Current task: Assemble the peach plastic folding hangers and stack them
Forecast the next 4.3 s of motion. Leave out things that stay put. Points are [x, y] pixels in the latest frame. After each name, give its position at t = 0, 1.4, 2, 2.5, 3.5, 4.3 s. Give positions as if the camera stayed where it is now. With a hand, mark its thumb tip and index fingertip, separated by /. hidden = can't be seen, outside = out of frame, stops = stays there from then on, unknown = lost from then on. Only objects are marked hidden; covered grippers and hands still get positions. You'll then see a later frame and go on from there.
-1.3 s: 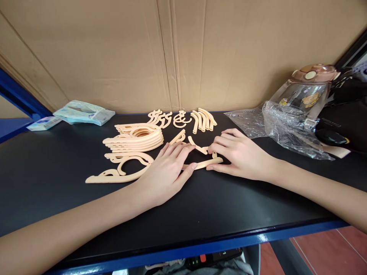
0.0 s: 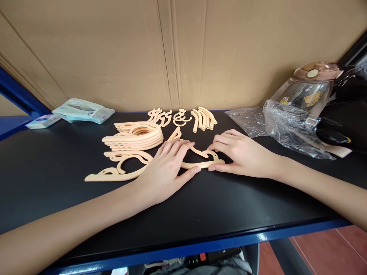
left hand: [198, 167]/[194, 147] [198, 168]/[195, 148] [197, 168]/[199, 141] [200, 169]/[194, 144] [197, 167]/[193, 139] [200, 168]/[184, 124]
right hand: [209, 169]/[209, 153] [210, 165]/[204, 153] [210, 166]/[203, 152] [211, 165]/[203, 159] [214, 153]/[213, 113] [211, 168]/[201, 131]

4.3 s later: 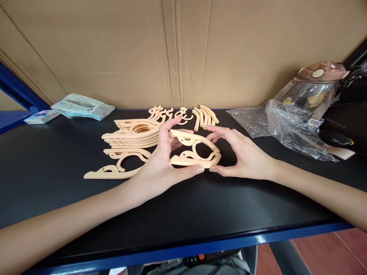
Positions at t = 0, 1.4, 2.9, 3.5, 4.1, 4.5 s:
peach folding hanger: [196, 150] [197, 162] hidden [124, 164] [122, 161] [122, 161]
left hand: [201, 167]/[185, 122] [198, 179]/[193, 150] unknown
right hand: [212, 167]/[203, 129] [212, 177]/[204, 150] [209, 189]/[201, 172] stops

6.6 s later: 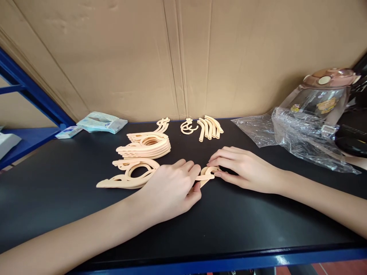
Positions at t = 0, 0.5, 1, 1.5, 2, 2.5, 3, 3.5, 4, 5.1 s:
pair of notched peach hanger end pieces: [204, 176] [204, 177] [201, 172] [199, 171] [198, 174] [193, 176] stops
peach hanger hook: [186, 128] [186, 128] [186, 128] [186, 128] [186, 128] [189, 130] [191, 131] [196, 149] [193, 156] [191, 155]
left hand: [193, 181]/[190, 186] [198, 180]/[192, 184] [189, 174]/[187, 179] [186, 176]/[188, 178] [187, 181]/[190, 179] [188, 141]/[186, 140] [187, 131]/[185, 135] [175, 147]/[184, 153] [170, 162]/[181, 165] [189, 177]/[193, 176]
right hand: [215, 174]/[210, 172] [215, 174]/[212, 171] [214, 176]/[213, 171] [215, 176]/[212, 171] [214, 178]/[215, 175] [216, 177]/[215, 169] [219, 169]/[217, 164] [220, 158]/[220, 157] [224, 141]/[224, 140] [220, 127]/[221, 124]

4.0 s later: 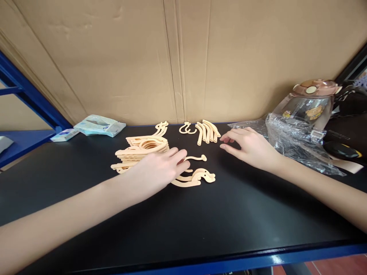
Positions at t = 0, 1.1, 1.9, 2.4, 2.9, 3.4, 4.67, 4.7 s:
pair of notched peach hanger end pieces: [193, 179] [194, 177] [194, 179] [200, 196] stops
peach hanger hook: [192, 159] [190, 158] [190, 158] [190, 158] [190, 158] [200, 173] [215, 144] [215, 144]
curved peach hanger arm: [212, 131] [215, 131] [228, 150] [211, 161] [201, 163] [198, 164] stops
curved peach hanger arm: [215, 128] [218, 130] [229, 147] [212, 157] [201, 159] [197, 160] stops
left hand: [169, 165]/[180, 168] [188, 180]/[192, 179] [194, 189]/[189, 170] [199, 204]/[196, 190] [196, 197]/[196, 185] [187, 182]/[190, 180] [185, 170]/[178, 168] [185, 170]/[178, 169]
right hand: [222, 145]/[221, 144] [217, 131]/[219, 129] [234, 153]/[238, 152] [223, 167]/[230, 166] [212, 165]/[218, 165] [212, 179]/[211, 177] [212, 156]/[219, 152] [212, 156]/[218, 152]

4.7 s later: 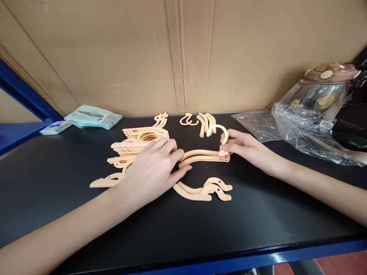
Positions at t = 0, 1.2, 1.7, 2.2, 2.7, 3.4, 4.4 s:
peach hanger hook: [222, 134] [222, 133] [220, 144] [215, 156] [215, 152] [217, 148] [200, 132]
curved peach hanger arm: [201, 159] [191, 175] [203, 185] [208, 188] [209, 186] [205, 180] [183, 161]
left hand: [188, 163]/[179, 162] [191, 176]/[196, 180] [197, 188]/[210, 182] [206, 190]/[206, 184] [204, 186]/[208, 179] [203, 184]/[206, 171] [191, 164]/[180, 178]
right hand: [217, 147]/[224, 144] [221, 139]/[224, 147] [219, 156]/[219, 156] [214, 169]/[213, 165] [212, 167]/[214, 164] [211, 164]/[220, 161] [218, 149]/[216, 148]

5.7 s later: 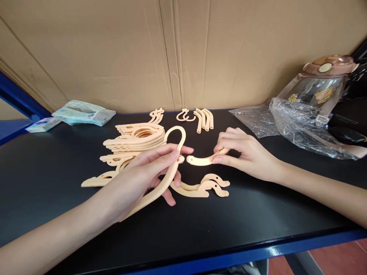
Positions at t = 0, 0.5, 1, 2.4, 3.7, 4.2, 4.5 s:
peach hanger hook: [182, 136] [191, 141] [189, 140] [187, 139] [193, 143] [199, 142] [207, 145]
curved peach hanger arm: [158, 191] [163, 195] [167, 193] [175, 187] [189, 182] [194, 189] [198, 183]
curved peach hanger arm: [208, 160] [209, 165] [209, 167] [210, 160] [202, 144] [209, 141] [214, 139]
left hand: [184, 148]/[194, 153] [190, 159]/[201, 161] [195, 162]/[192, 175] [194, 163]/[197, 156] [199, 177]/[205, 162] [202, 193]/[205, 175] [193, 183]/[194, 178]
right hand: [210, 161]/[218, 160] [211, 166]/[216, 163] [209, 170]/[216, 166] [212, 156]/[217, 149] [211, 172]/[196, 158] [214, 167]/[212, 157] [213, 160]/[221, 157]

